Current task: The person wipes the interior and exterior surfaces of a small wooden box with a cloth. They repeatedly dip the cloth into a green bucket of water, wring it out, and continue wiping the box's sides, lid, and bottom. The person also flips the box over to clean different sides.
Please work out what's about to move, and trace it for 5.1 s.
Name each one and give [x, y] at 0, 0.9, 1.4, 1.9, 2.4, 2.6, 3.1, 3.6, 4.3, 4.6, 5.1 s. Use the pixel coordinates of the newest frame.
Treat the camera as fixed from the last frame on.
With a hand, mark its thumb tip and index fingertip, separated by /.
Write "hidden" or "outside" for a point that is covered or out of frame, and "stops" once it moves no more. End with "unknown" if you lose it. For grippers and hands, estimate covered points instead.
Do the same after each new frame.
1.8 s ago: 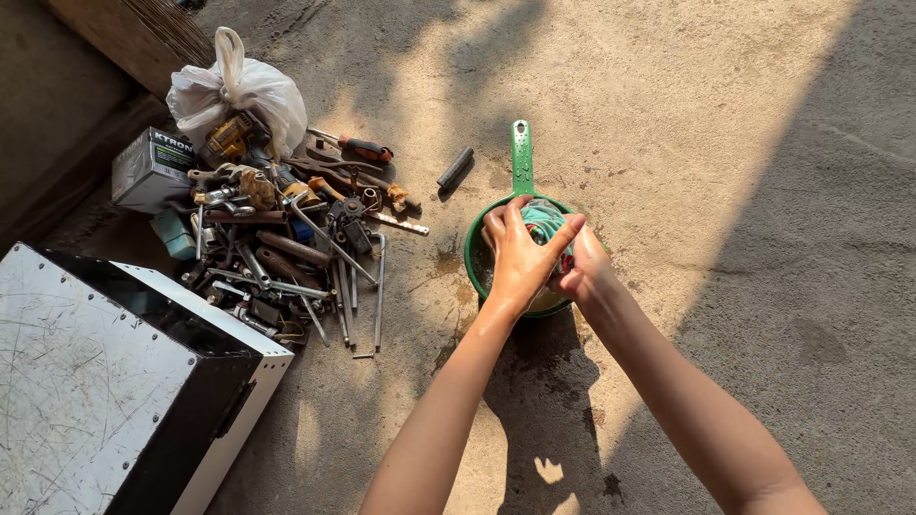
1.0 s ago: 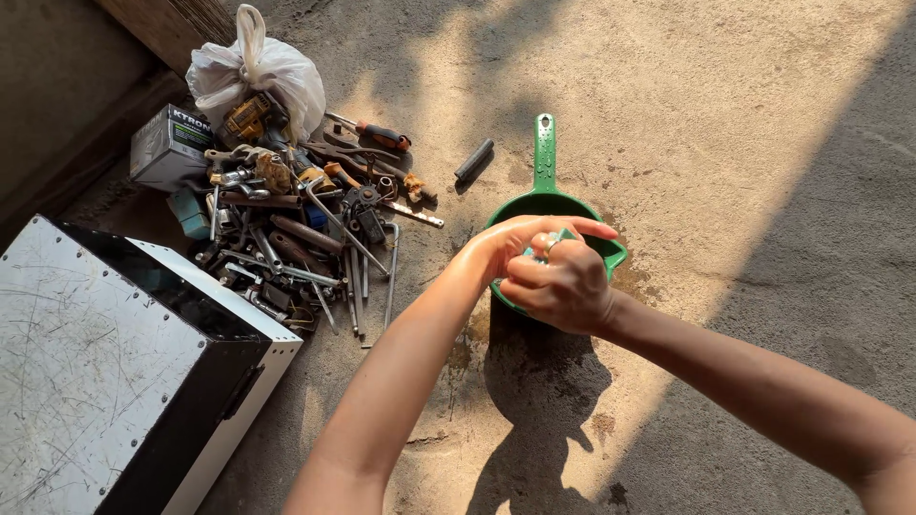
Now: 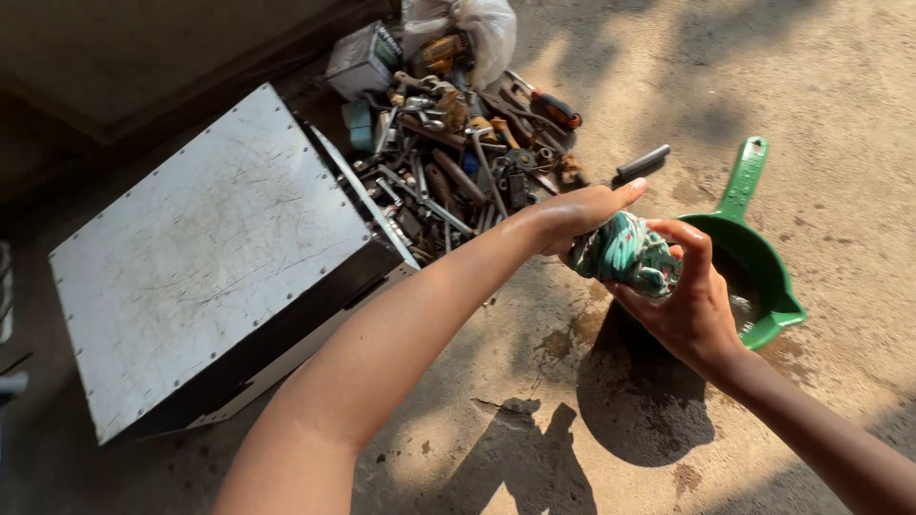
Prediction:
teal patterned cloth: [625, 253] [343, 213] [173, 328] [168, 344] [155, 259] [155, 284] [213, 282] [264, 125] [295, 106] [321, 110] [257, 78]
white and black hinged box: [226, 269] [226, 269] [226, 269] [226, 269] [226, 269] [226, 269] [226, 269] [226, 269] [226, 269] [223, 257] [56, 296]
left hand: [641, 182]/[630, 223] [154, 327]/[136, 322] [141, 348]/[154, 329] [136, 346]/[151, 318] [142, 338]/[163, 318] [153, 328]/[172, 318] [163, 301]/[153, 287] [150, 305]/[167, 311] [149, 270]/[190, 268] [118, 270]/[168, 266] [0, 338]/[86, 290]
right hand: [612, 289]/[644, 235] [324, 222]/[304, 173] [168, 341]/[117, 319] [161, 351]/[122, 346] [150, 273]/[124, 259] [166, 277]/[116, 270] [221, 284]/[177, 273] [251, 124]/[238, 109] [296, 119]/[289, 81] [322, 113]/[326, 82] [274, 92]/[262, 47]

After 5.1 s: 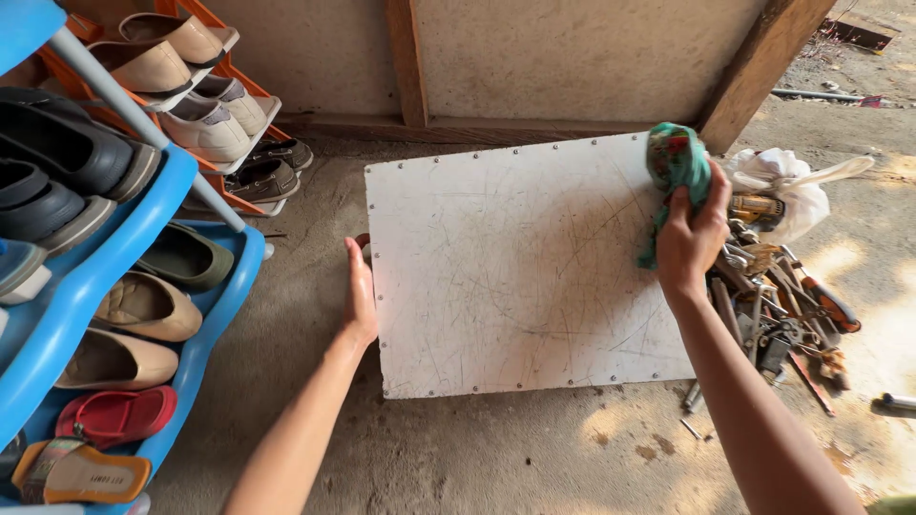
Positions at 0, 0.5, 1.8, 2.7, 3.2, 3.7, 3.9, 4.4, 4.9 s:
teal patterned cloth: [676, 175] [815, 295] [548, 254] [583, 303] [507, 310] [494, 336] [520, 322] [531, 326] [527, 340]
white and black hinged box: [537, 269] [607, 387] [815, 493] outside outside outside outside outside outside
left hand: [341, 242]/[377, 233] [413, 189]/[406, 189] [404, 278]/[409, 205] [394, 302]/[411, 261] [381, 305]/[379, 271] [376, 306]/[374, 271] [374, 305]/[374, 273] [343, 294]/[348, 256] [296, 285]/[311, 258]
right hand: [683, 191]/[706, 159] [813, 306]/[863, 285] [520, 266]/[493, 239] [553, 297]/[518, 260] [433, 312]/[421, 267] [486, 318]/[416, 313] [498, 307]/[440, 296] [506, 298]/[428, 295] [491, 304]/[425, 304]

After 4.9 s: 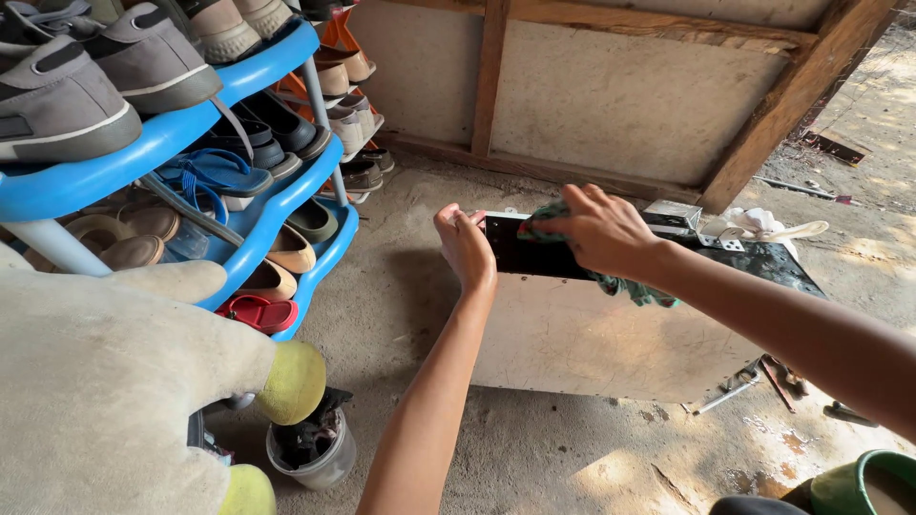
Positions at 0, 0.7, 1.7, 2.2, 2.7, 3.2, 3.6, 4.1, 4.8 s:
teal patterned cloth: [594, 250] [585, 255] [595, 251] [596, 227] [781, 294] [691, 292] [762, 300] [741, 280] [694, 319]
white and black hinged box: [630, 306] [624, 304] [625, 303] [619, 299] [607, 307] [607, 305] [578, 303] [566, 292] [550, 285]
left hand: [456, 212]/[458, 202] [438, 211]/[450, 206] [492, 231]/[483, 214] [492, 238]/[481, 216] [482, 237]/[479, 218] [600, 241]/[599, 208] [600, 246]/[609, 214] [758, 282]/[721, 244] [688, 237]/[688, 205]
right hand: [576, 229]/[535, 229] [546, 246]/[528, 225] [544, 231]/[540, 219] [559, 177]/[567, 173] [702, 255]/[693, 248] [659, 244]/[655, 237] [734, 266]/[732, 257] [781, 252]/[770, 244] [691, 282]/[683, 278]

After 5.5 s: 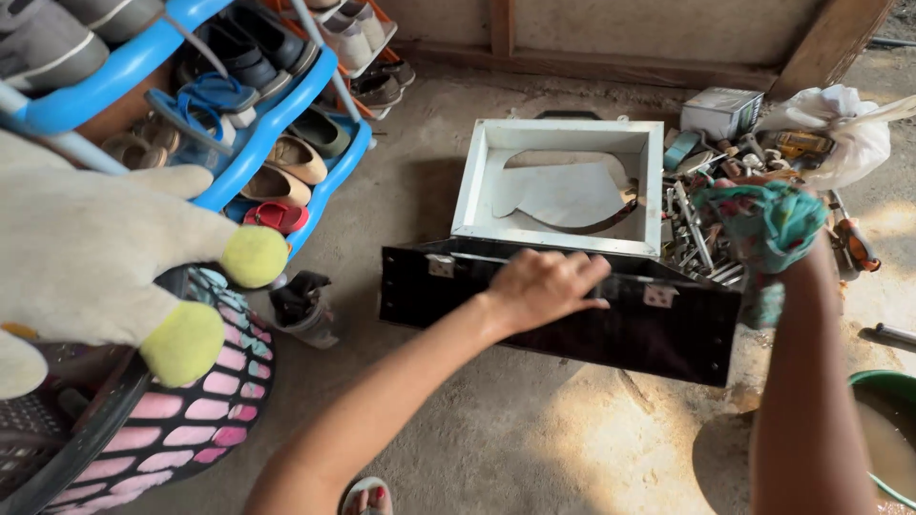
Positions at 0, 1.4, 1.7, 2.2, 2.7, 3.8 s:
teal patterned cloth: [763, 232] [589, 340] [579, 304] [483, 231] [586, 220] [461, 291]
left hand: [608, 310]/[587, 275] [606, 445]/[608, 441] [534, 301]/[538, 295] [476, 263]/[450, 235] [468, 246]/[460, 232] [459, 279]/[472, 288]
right hand: [722, 201]/[718, 194] [581, 305]/[587, 293] [574, 269]/[582, 259] [478, 221]/[489, 204] [588, 212]/[589, 200] [450, 297]/[476, 279]

